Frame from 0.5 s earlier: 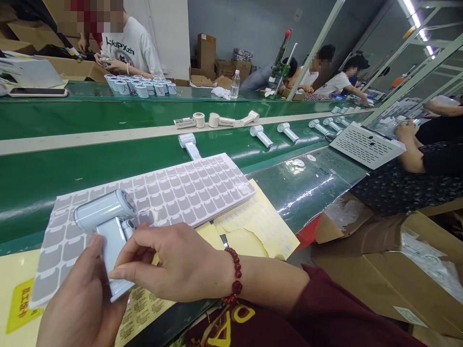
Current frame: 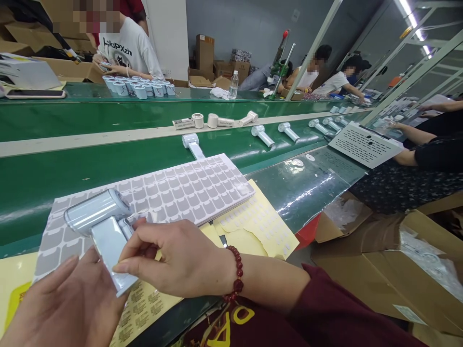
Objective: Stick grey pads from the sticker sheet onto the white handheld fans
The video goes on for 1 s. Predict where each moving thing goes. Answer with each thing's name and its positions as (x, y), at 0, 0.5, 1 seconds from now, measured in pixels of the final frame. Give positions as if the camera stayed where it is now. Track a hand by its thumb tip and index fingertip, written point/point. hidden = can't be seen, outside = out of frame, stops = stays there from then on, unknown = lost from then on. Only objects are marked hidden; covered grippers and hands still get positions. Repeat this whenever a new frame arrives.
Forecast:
right hand: (108, 274)/(131, 272) (113, 274)/(132, 272) (117, 266)/(133, 267)

